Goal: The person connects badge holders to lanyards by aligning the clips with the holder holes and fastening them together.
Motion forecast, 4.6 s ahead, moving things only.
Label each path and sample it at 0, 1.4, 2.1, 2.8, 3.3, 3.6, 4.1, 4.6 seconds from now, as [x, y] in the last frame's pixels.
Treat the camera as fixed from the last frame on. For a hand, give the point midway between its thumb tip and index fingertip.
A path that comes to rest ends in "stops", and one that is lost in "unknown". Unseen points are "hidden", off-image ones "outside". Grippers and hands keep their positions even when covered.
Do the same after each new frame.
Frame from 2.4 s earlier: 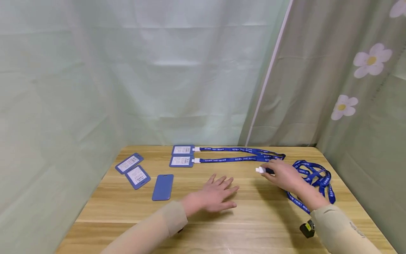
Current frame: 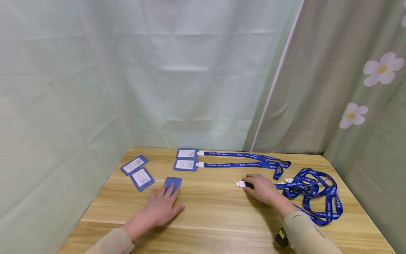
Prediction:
blue badge holder: [171, 187] [203, 186] [205, 187] [207, 187] [207, 186] [207, 186] [207, 186] [208, 182]
left hand: [175, 197] [201, 197] [200, 201] [200, 185] [199, 188] [199, 187] [198, 184] [201, 181]

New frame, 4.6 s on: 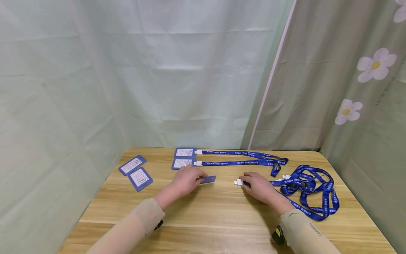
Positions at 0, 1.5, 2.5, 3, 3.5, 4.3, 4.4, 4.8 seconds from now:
blue badge holder: [206, 180] [204, 189] [203, 189] [203, 189] [208, 191] stops
blue lanyard with white clip: hidden [285, 186] [285, 187] [285, 188] [281, 192] [279, 197] stops
left hand: [199, 180] [194, 190] [189, 189] [190, 190] [194, 190] unknown

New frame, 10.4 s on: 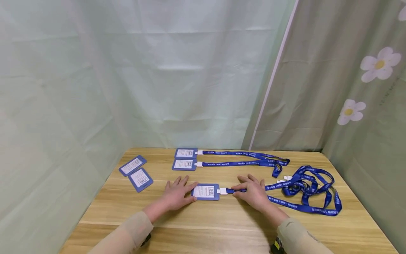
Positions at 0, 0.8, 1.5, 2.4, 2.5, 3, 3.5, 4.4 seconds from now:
blue badge holder: [205, 192] [184, 186] [182, 183] [183, 178] stops
blue lanyard with white clip: [276, 200] [258, 186] [254, 187] [254, 182] [253, 181] [252, 177] stops
left hand: [190, 191] [168, 185] [174, 191] [177, 188] [177, 188] unknown
right hand: [226, 192] [241, 187] [245, 197] [245, 190] unknown

